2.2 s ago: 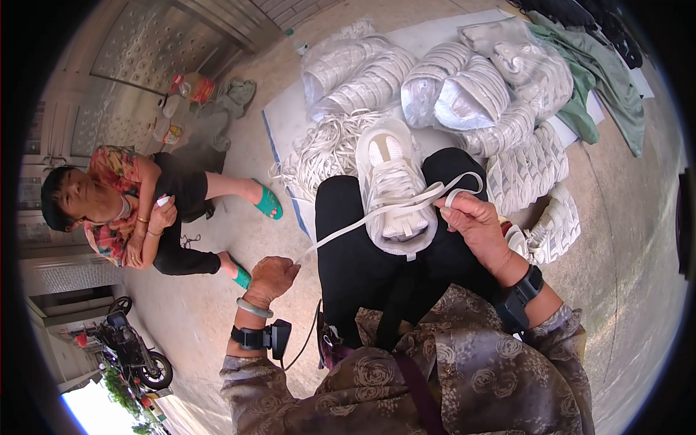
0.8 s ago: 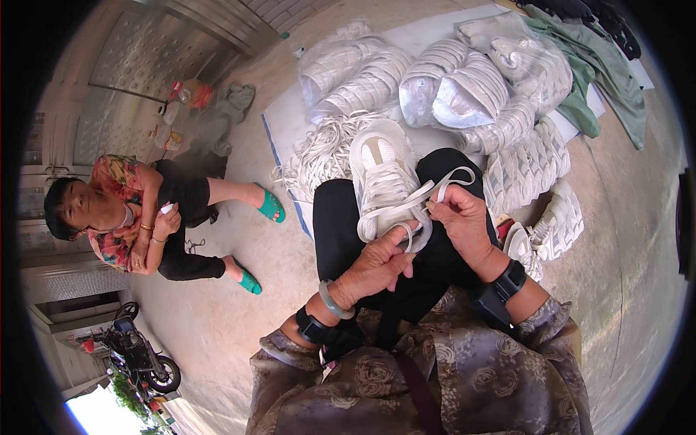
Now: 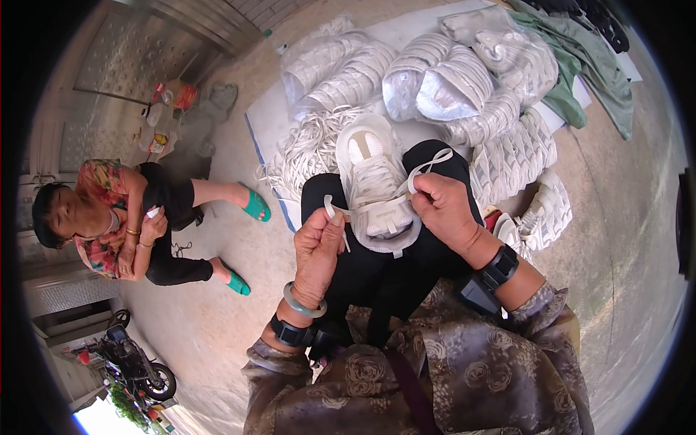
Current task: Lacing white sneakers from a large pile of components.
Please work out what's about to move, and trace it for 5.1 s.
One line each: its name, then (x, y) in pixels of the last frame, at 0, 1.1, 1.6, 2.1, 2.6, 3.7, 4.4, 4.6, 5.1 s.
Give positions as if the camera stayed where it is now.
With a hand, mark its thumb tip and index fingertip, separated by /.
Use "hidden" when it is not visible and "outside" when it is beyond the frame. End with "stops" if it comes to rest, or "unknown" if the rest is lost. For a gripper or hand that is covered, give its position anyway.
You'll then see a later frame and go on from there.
white sneaker upper: (376, 183) (370, 177) (368, 173) (372, 172) (374, 188) (372, 169) (377, 180) (379, 179) (411, 167)
white shoelace: (383, 199) (384, 190) (382, 182) (387, 181) (382, 199) (390, 181) (386, 193) (390, 190) (438, 156)
left hand: (340, 217)/(348, 222) (351, 204)/(347, 199) (358, 201)/(348, 192) (363, 198)/(356, 187) (339, 210)/(343, 213) (400, 202)/(397, 203) (325, 245)/(328, 240) (316, 239)/(320, 238) (317, 231)/(320, 229)
right hand: (417, 194)/(418, 192) (381, 220)/(378, 224) (378, 211)/(374, 208) (380, 211)/(375, 213) (463, 257)/(465, 260) (420, 212)/(415, 192) (410, 219)/(423, 179) (423, 198)/(430, 182) (456, 175)/(449, 170)

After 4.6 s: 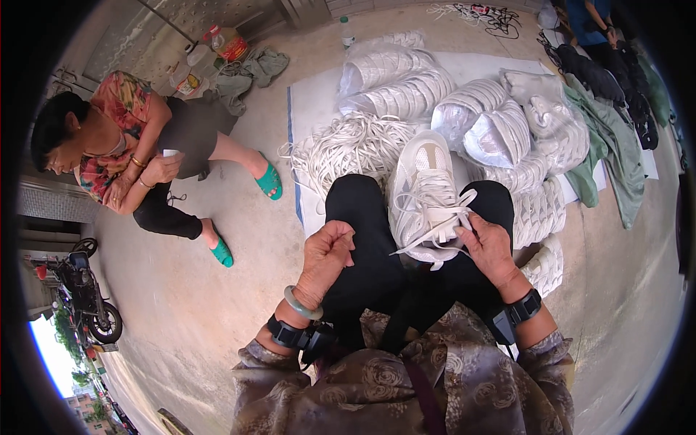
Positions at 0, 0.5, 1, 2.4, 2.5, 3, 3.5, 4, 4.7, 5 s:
white sneaker upper: (425, 198) (457, 197) (424, 188) (455, 204) (456, 204) (570, 202) (591, 264) (558, 253) (544, 238) (558, 254)
white shoelace: (432, 211) (484, 196) (439, 195) (483, 209) (486, 208) (559, 239) (612, 267) (578, 261) (552, 231) (572, 241)
white sneaker upper: hidden hidden hidden hidden hidden (428, 191) (432, 179) stops
left hand: (350, 235)/(355, 236) (352, 227)/(355, 226) (393, 227)/(387, 216) (404, 192)/(391, 186) (404, 191)/(390, 184) (408, 196)/(395, 180) (420, 239)/(425, 226) (524, 249)/(516, 211) (530, 232)/(532, 207) (520, 217)/(515, 218)
right hand: (461, 227)/(468, 215) (496, 217)/(489, 210) (452, 227)/(463, 190) (479, 230)/(475, 219) (482, 230)/(478, 218) (577, 249)/(560, 226) (580, 277)/(578, 261) (550, 280)/(556, 266) (555, 271)/(544, 242) (574, 273)/(570, 254)

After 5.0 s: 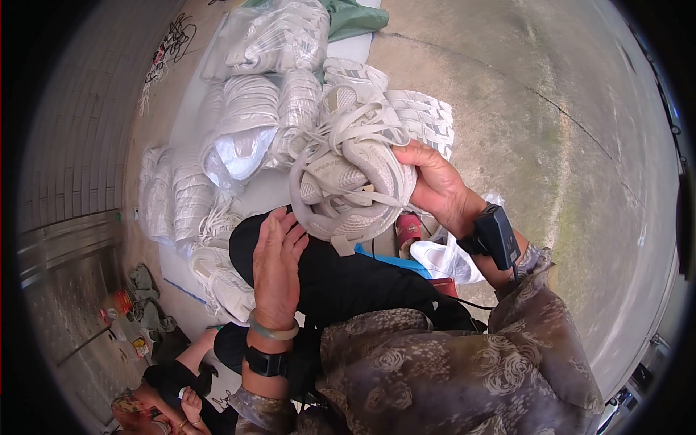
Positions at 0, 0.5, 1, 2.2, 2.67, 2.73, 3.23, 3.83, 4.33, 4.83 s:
white sneaker upper: (350, 169) (417, 150) (381, 147) (376, 154) (371, 153) (373, 153) (377, 149) (374, 150) (348, 166) hidden
white shoelace: (346, 133) (408, 176) hidden (387, 199) hidden hidden hidden hidden hidden hidden
white sneaker upper: (223, 281) (223, 281) (223, 281) (236, 275) (214, 298) (209, 303) (235, 266) (225, 290) (242, 270) (245, 273)
left hand: (270, 224)/(283, 210) (273, 252)/(288, 251) (281, 266)/(292, 264) (286, 312)/(268, 298) (235, 323)/(214, 318) (231, 328)/(209, 322) (267, 290)/(260, 281) (263, 317)/(240, 310) (280, 307)/(267, 296) (288, 298)/(277, 288)
right hand: (391, 152)/(369, 136) (430, 175)/(433, 150) (399, 177)/(393, 171) (396, 189)/(387, 180) (385, 190)/(387, 188) (387, 191)/(389, 190) (390, 189)/(392, 187) (390, 179)/(390, 177) (229, 220)/(245, 218) (219, 233)/(245, 235)

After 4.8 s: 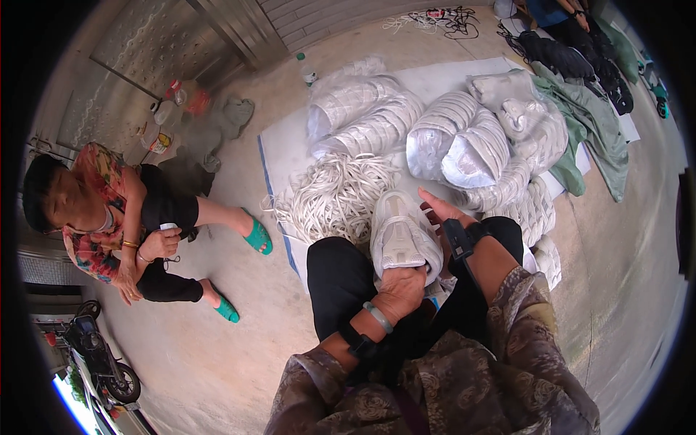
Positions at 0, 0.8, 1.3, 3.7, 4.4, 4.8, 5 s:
white sneaker upper: (403, 234) (417, 245) (419, 236) (390, 237) stops
white shoelace: hidden hidden hidden (444, 242) (454, 232) (449, 237) (423, 258)
left hand: (419, 286)/(419, 272) (353, 222)/(354, 218) (357, 217)/(349, 221) (426, 256)/(417, 261) (403, 264)/(396, 268) (415, 266)/(408, 266) (419, 269)/(413, 267)
right hand: (417, 188)/(414, 209) (421, 234)/(426, 228) (421, 234)/(426, 225) (463, 228)/(454, 210) (513, 200)/(513, 201) (503, 207)/(501, 200) (430, 263)/(425, 246)

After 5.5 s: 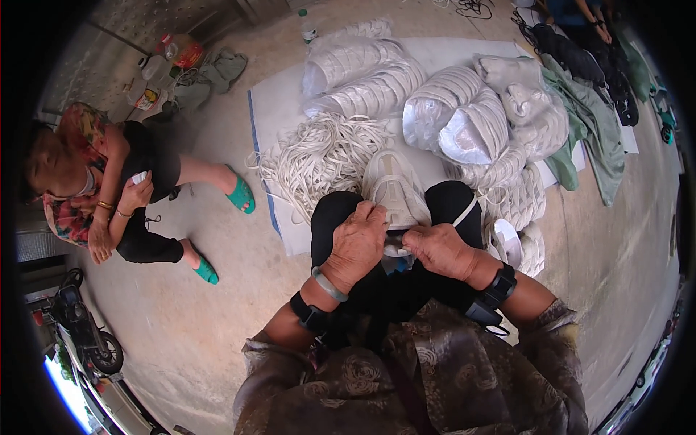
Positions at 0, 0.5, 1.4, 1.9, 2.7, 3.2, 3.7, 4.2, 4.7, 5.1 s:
white shoelace: (463, 214) (467, 220) (398, 195) (398, 194) (392, 193) (397, 197) stops
left hand: (384, 229)/(382, 211) (394, 248)/(387, 229) (384, 201)/(381, 192) (387, 202)/(380, 194) (385, 200)/(379, 191) (391, 204)/(384, 194) (392, 212)/(389, 199) (388, 214)/(385, 201) (390, 210)/(389, 198) (394, 211)/(390, 201)
right hand: (411, 247)/(410, 244) (420, 267)/(412, 260) (416, 201)/(411, 198) (417, 202)/(415, 196) (411, 207)/(408, 202) (413, 202)/(411, 200) (417, 211)/(413, 207) (418, 207)/(419, 202) (412, 205)/(413, 199) (411, 207)/(410, 201)

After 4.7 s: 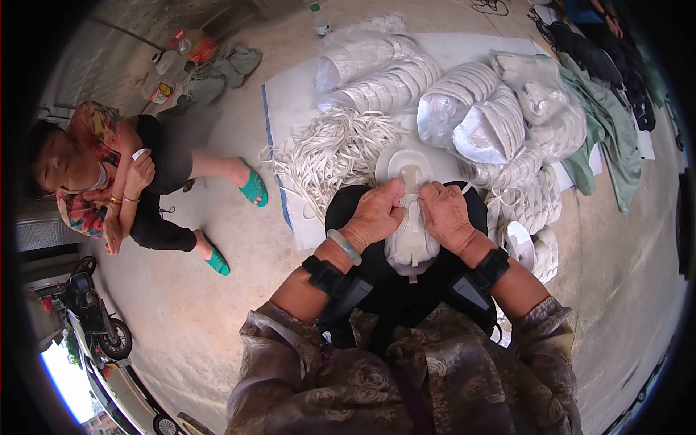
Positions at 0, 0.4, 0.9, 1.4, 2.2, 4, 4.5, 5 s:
white shoelace: (410, 199) (408, 199) (411, 201) (399, 204) (430, 203) hidden hidden (427, 235)
left hand: (399, 210)/(398, 196) (403, 211)/(398, 200) (382, 200)/(377, 200) (308, 229)/(302, 217) (370, 199)/(370, 194) unknown
right hand: (422, 205)/(423, 199) (421, 207)/(420, 200) (436, 207)/(432, 197) (480, 203)/(480, 192) (525, 215)/(526, 202) unknown

